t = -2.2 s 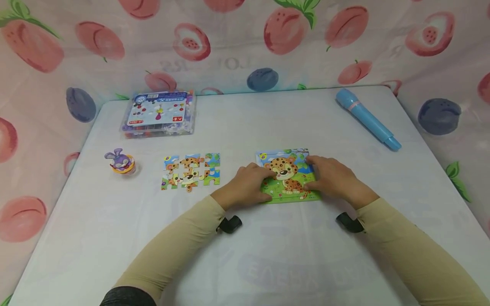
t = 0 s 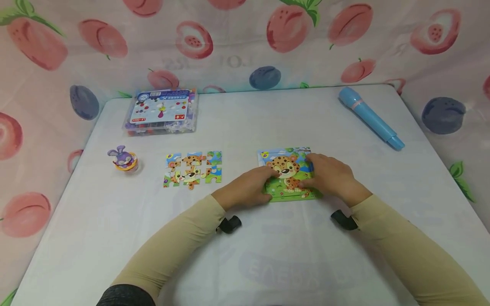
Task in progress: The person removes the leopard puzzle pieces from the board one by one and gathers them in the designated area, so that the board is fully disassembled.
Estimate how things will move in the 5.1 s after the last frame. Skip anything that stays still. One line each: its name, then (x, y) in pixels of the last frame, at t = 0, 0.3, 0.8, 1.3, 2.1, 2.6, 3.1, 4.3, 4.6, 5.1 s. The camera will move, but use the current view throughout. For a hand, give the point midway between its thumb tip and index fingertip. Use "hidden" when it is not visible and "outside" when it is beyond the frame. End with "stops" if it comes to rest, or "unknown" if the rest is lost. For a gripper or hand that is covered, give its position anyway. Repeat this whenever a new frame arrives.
green grass corner puzzle piece: (274, 189) (274, 188) (273, 187) (245, 181) (193, 181) (172, 189) (167, 197) stops
left hand: (276, 185) (276, 184) (275, 187) (248, 179) (192, 180) (170, 187) (165, 194) (165, 196) (169, 194) (199, 187)

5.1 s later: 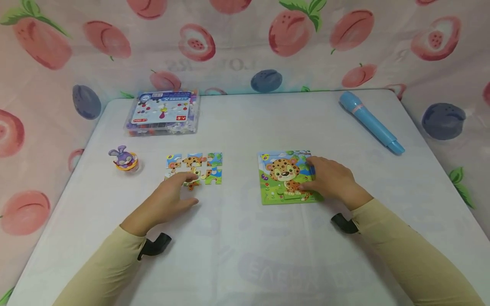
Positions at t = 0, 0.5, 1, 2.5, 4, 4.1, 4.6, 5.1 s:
leopard paws puzzle piece: (291, 190) (291, 190) (291, 190) (291, 189) (272, 181) (268, 182) (246, 183) (226, 184)
left hand: (199, 188) (234, 183) (268, 184) (290, 186) (268, 180) (264, 181) (242, 183) (221, 182)

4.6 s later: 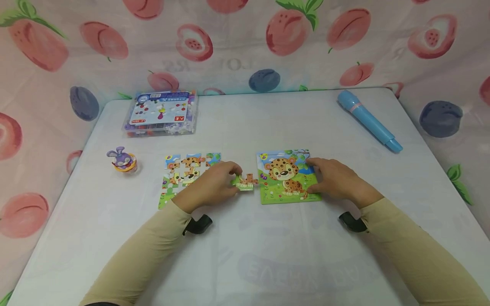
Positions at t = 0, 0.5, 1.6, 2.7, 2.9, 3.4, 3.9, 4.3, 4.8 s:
leopard paws puzzle piece: (245, 183) (225, 184) (194, 192) (189, 198) stops
left hand: (241, 182) (220, 182) (190, 193) (186, 199) (186, 199) (186, 198) (188, 197) (201, 191) (227, 185)

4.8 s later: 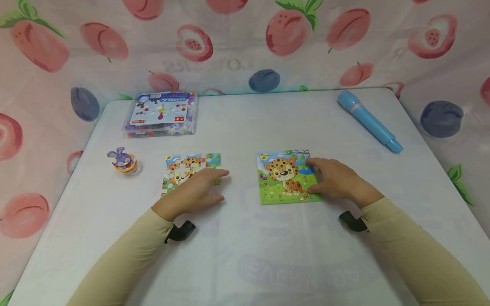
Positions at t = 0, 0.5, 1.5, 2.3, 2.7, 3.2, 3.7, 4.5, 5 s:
leopard tail corner puzzle piece: (308, 189) (308, 189) (308, 189) (308, 186) (308, 184) (303, 180) (297, 178) (286, 175) (285, 176)
left hand: (227, 186) (254, 183) (299, 183) (305, 183) (304, 182) (302, 180) (293, 177) (282, 176) (281, 176)

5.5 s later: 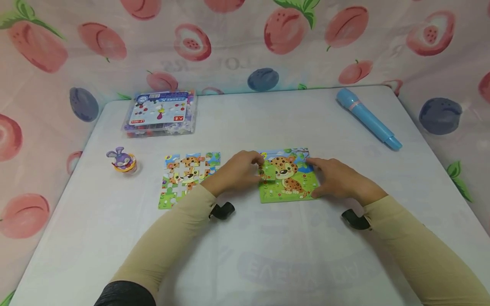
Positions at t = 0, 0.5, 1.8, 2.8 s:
leopard tail corner puzzle piece: (267, 172) (240, 172) (212, 193) (211, 194)
left hand: (264, 172) (237, 172) (209, 194) (208, 195)

